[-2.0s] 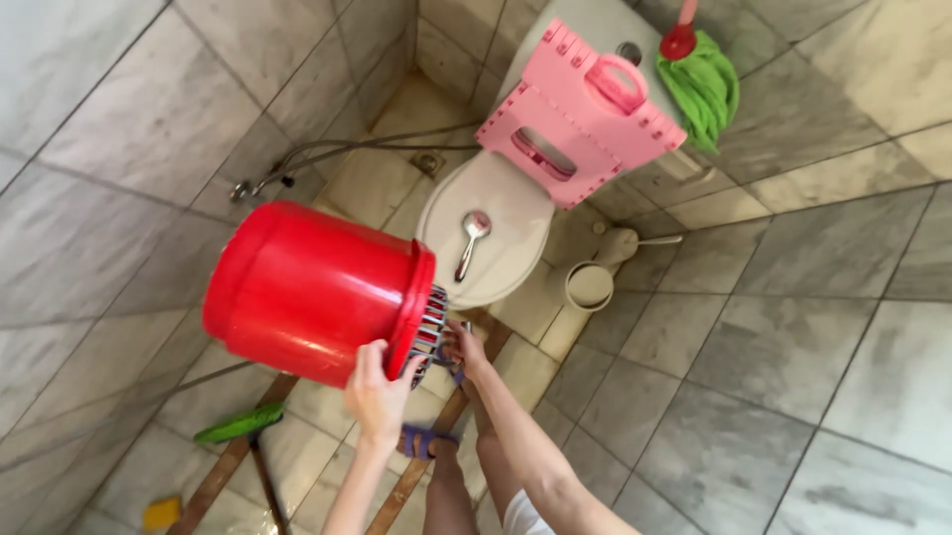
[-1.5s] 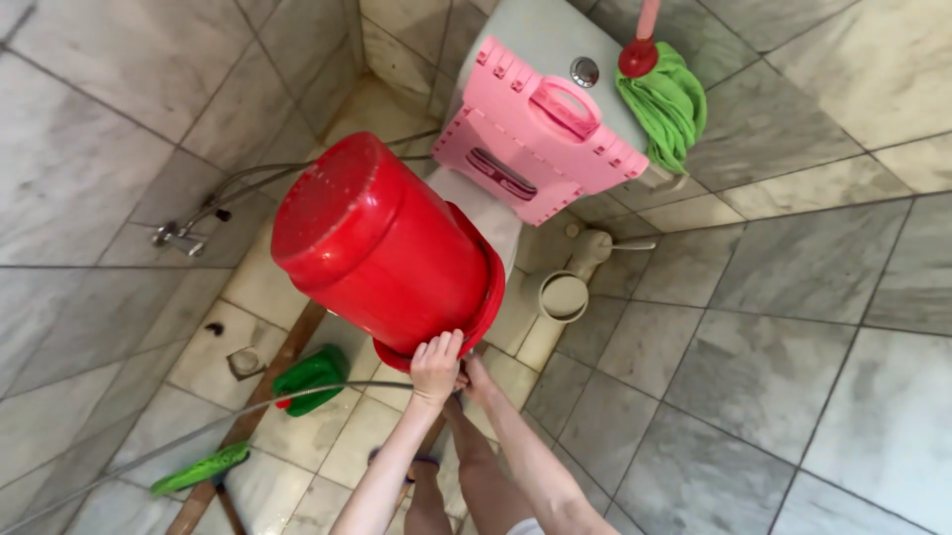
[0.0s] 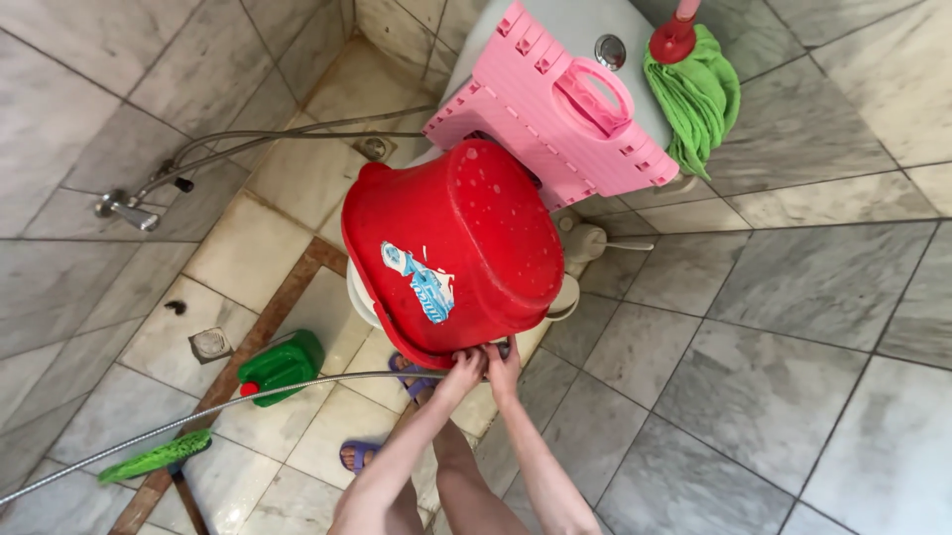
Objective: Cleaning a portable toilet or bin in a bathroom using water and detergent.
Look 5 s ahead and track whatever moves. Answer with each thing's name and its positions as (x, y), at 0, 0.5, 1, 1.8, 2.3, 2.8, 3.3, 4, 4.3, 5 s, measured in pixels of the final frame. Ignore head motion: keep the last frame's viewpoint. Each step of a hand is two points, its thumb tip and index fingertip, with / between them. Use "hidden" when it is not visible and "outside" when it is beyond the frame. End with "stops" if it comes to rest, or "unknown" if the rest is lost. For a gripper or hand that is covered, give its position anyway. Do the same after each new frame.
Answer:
metal shower hose: (231, 404) (183, 427) (208, 483) outside outside outside outside (91, 350) stops
left hand: (475, 368)/(479, 352) (381, 346)/(367, 343) (345, 492)/(351, 470) outside outside outside outside outside outside outside
right hand: (490, 342)/(504, 327) (473, 363)/(493, 352) (345, 449)/(353, 461) outside outside outside outside outside outside outside

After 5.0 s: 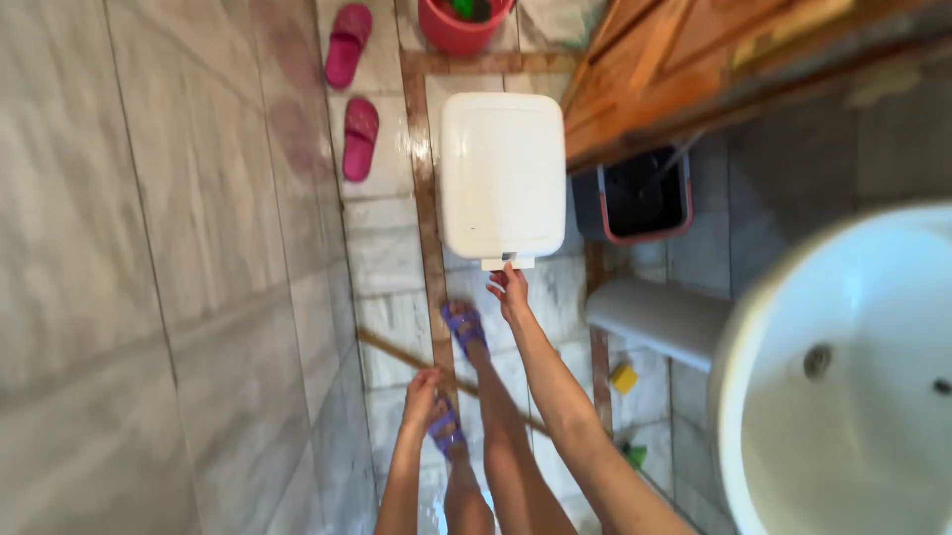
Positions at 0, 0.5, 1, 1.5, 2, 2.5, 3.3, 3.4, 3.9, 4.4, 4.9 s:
white lidded bin: (503, 175) (503, 327) (518, 390) (532, 414) (532, 414) (532, 414) (503, 348) (502, 350) (517, 429) (519, 499) (516, 471)
green broom with wooden handle: (476, 391) (476, 391) (476, 391) (487, 385) (451, 449) outside (303, 418) (296, 406) (323, 307) stops
left hand: (435, 375)/(441, 372) (434, 461)/(437, 457) (460, 473)/(462, 468) (444, 436)/(444, 432) (460, 471)/(457, 458) outside (292, 480)/(265, 481) (273, 456)/(231, 466) (311, 468)/(279, 480) outside outside
right hand: (509, 262)/(501, 263) (546, 372)/(541, 372) (577, 424)/(566, 418) (516, 407)/(518, 402) (519, 473)/(519, 462) outside/(476, 509) (551, 423)/(556, 410) (552, 424)/(554, 412) (583, 486)/(585, 469) outside outside

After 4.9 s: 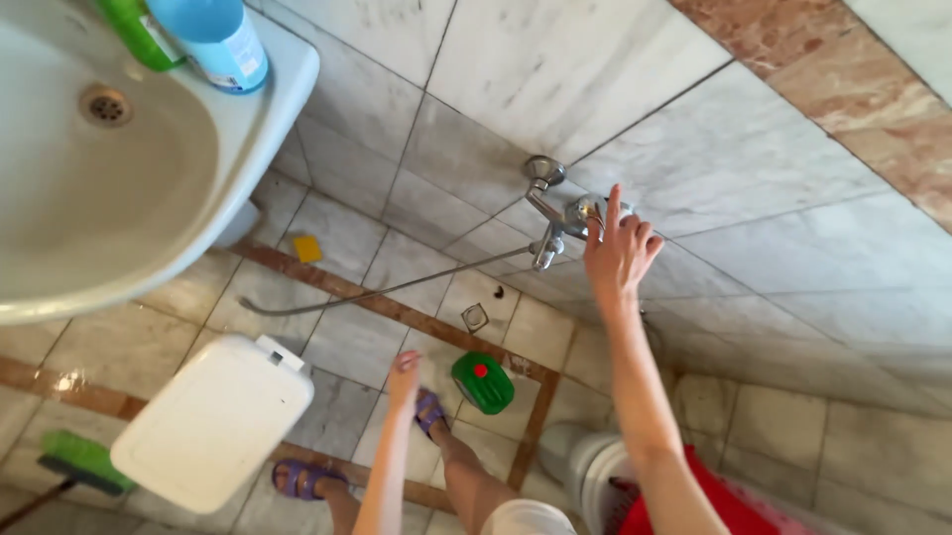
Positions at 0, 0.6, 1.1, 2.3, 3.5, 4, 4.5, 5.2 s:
metal shower hose: (394, 287) (394, 287) (414, 287) (459, 343) (506, 328) (461, 348) (424, 395) (399, 417)
chrome faucet lever: (591, 214) hidden hidden (600, 245) (600, 245) (592, 227) (589, 228) (595, 217)
left hand: (418, 363)/(419, 357) (373, 357)/(370, 358) (373, 351)/(369, 350) (400, 376)/(412, 379) (469, 375)/(471, 381) (413, 391)/(424, 397) (372, 416)/(389, 417) (362, 440)/(376, 436)
right hand: (590, 233)/(615, 201) (374, 316)/(374, 310) (358, 305)/(356, 295) (534, 327)/(535, 315) (573, 262)/(600, 230) (570, 224)/(592, 201) (573, 223)/(594, 201) (576, 216)/(600, 191)

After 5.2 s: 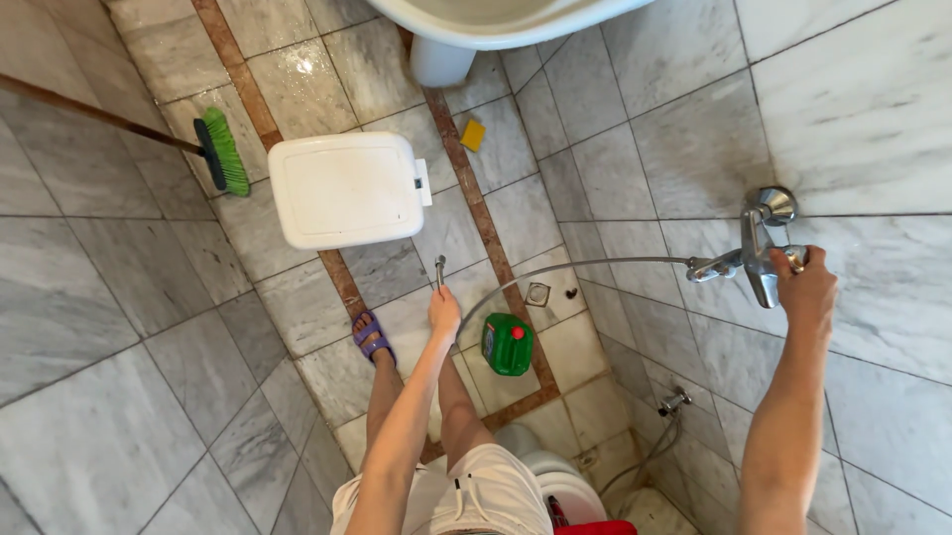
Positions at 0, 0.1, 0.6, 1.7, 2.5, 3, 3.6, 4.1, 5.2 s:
metal shower hose: (550, 269) (548, 269) (549, 267) (537, 254) (542, 247) (544, 239) (583, 250) (592, 263) (600, 244)
white lidded bin: (347, 189) (347, 189) (347, 189) (347, 189) (347, 189) (347, 189) (375, 194) (376, 191) (356, 166)
left hand: (443, 285)/(448, 293) (442, 286)/(449, 295) (440, 283)/(447, 292) (413, 237)/(423, 250) (414, 258)/(420, 265) (372, 282)/(371, 279) (344, 243)/(324, 242) (329, 215)/(311, 215) (510, 191)/(501, 169)
right hand: (773, 250)/(807, 248) (773, 250)/(808, 247) (775, 252)/(808, 252) (775, 256)/(807, 257) (408, 214)/(408, 226) (391, 216)/(397, 232) (523, 270)/(517, 273) (517, 285)/(512, 289) (491, 275)/(485, 286)

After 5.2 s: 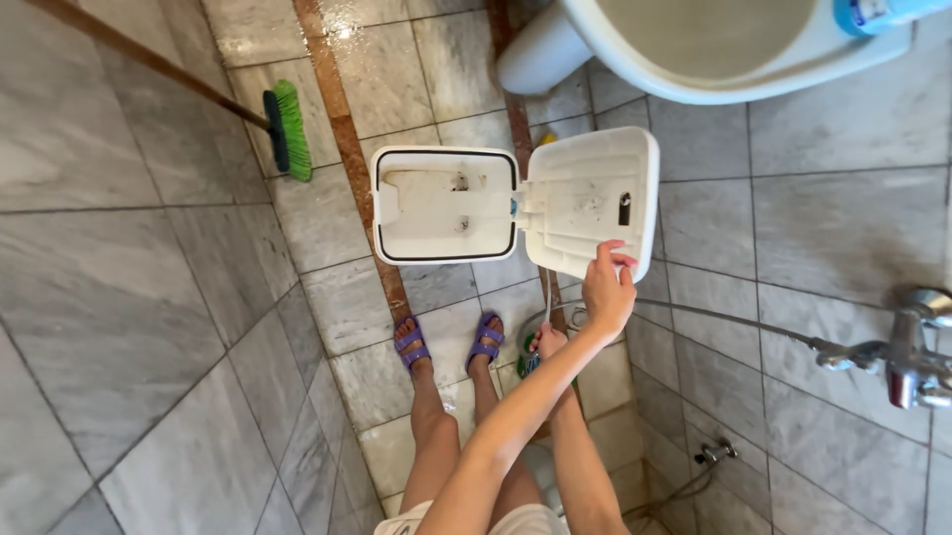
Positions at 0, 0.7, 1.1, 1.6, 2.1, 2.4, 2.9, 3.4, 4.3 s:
metal shower hose: (669, 306) (676, 306) (666, 292) (639, 325) (667, 297) (660, 302) (641, 307) (677, 292) (675, 299)
left hand: (624, 264)/(617, 239) (508, 311)/(509, 298) (496, 332)/(493, 319) (441, 350)/(439, 344) (438, 351)/(437, 346) (426, 347)/(426, 343) (413, 350)/(414, 348) stops
right hand: (544, 317)/(537, 328) (574, 269)/(559, 274) (519, 273)/(510, 285) (517, 268)/(511, 278) (506, 257)/(500, 270) (481, 248)/(489, 259) (431, 252)/(443, 249) (509, 251)/(522, 254) (509, 255)/(519, 255)

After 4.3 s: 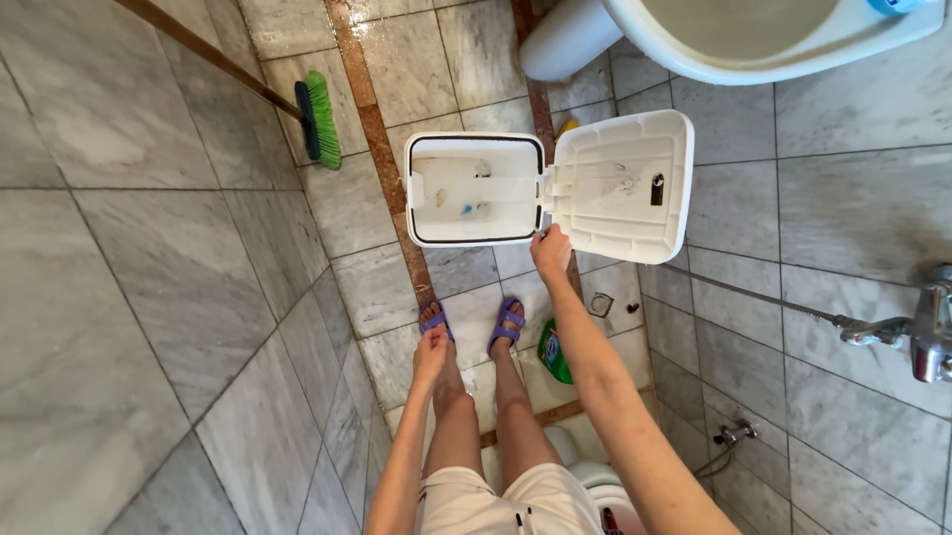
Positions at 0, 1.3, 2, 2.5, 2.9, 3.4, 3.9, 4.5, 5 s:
metal shower hose: (699, 276) (699, 273) (636, 269) (640, 285) (694, 296) (710, 286) (695, 300) (672, 276) (665, 310)
left hand: (444, 331)/(443, 329) (448, 302)/(449, 300) (435, 328)/(435, 326) (430, 336)/(431, 335) (454, 324)/(455, 321) (468, 322)/(469, 317) (462, 328)/(462, 324) (452, 345)/(453, 341) (451, 347)/(452, 344)
right hand: (534, 235)/(544, 235) (478, 210)/(488, 210) (441, 267)/(455, 265) (462, 251)/(468, 259) (604, 244)/(596, 252) (605, 249)/(596, 257) (605, 221)/(599, 231) (496, 252)/(497, 264) (494, 260)/(503, 266)

